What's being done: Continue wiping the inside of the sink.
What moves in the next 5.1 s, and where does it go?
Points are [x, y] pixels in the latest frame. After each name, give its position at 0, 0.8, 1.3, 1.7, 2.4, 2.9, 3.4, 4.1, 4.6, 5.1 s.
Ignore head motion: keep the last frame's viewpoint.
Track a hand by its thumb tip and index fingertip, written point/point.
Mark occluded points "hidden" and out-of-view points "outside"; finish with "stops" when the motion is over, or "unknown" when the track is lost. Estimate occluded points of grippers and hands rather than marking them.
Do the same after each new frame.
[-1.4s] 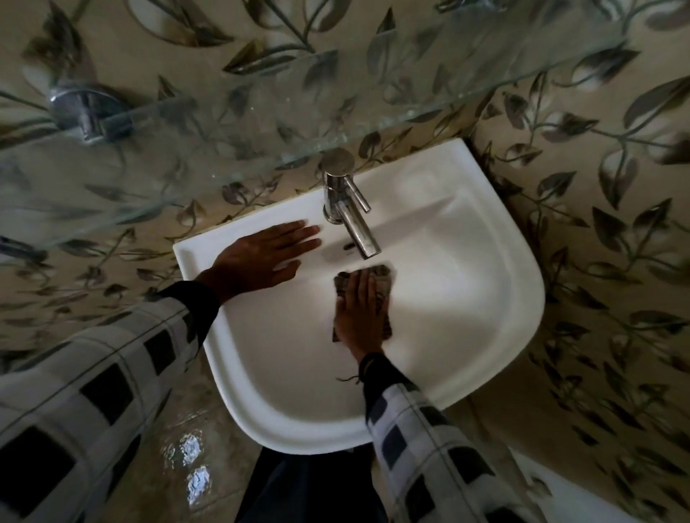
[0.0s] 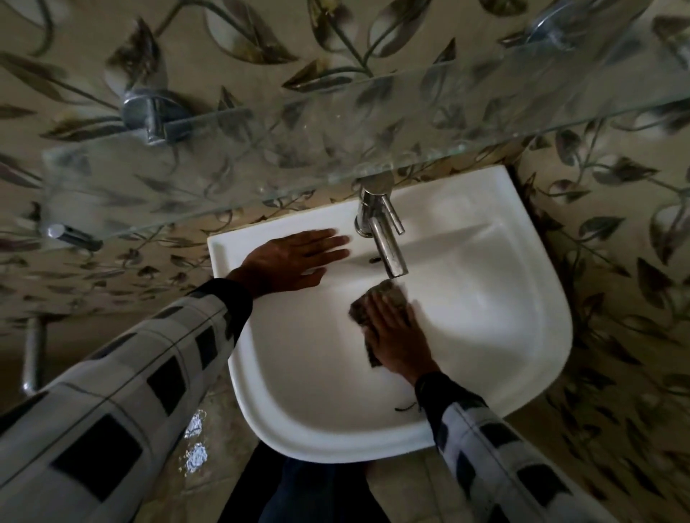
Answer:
dark checkered rag: [377, 311] [337, 342] [372, 332] [401, 319] [465, 335] [459, 262] [414, 258] [399, 317] [337, 319] [448, 337]
right hand: [369, 326]/[371, 301] [326, 367]/[329, 336] [367, 354]/[363, 328] [404, 353]/[394, 329] [445, 366]/[454, 336] [465, 243]/[485, 233] [383, 246]/[390, 254] [383, 353]/[396, 331] [326, 344]/[328, 321] [424, 372]/[433, 362]

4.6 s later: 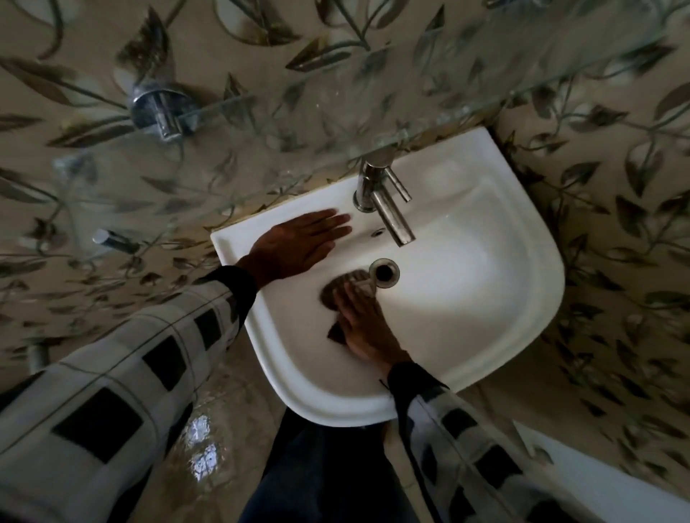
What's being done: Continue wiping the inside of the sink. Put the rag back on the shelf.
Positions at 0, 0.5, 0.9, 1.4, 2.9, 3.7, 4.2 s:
dark checkered rag: [347, 295] [453, 296] [374, 337] [437, 308] [434, 249] [205, 162] [220, 156]
left hand: [330, 242]/[346, 222] [332, 244]/[347, 222] [340, 245]/[347, 229] [411, 288]/[411, 297] [363, 255]/[389, 218] [146, 164]/[112, 132] [191, 210]/[177, 151]
right hand: [341, 320]/[338, 299] [436, 330]/[441, 321] [379, 322]/[379, 321] [456, 295]/[426, 275] [483, 237]/[471, 213] [240, 102]/[258, 95] [249, 131]/[263, 123]

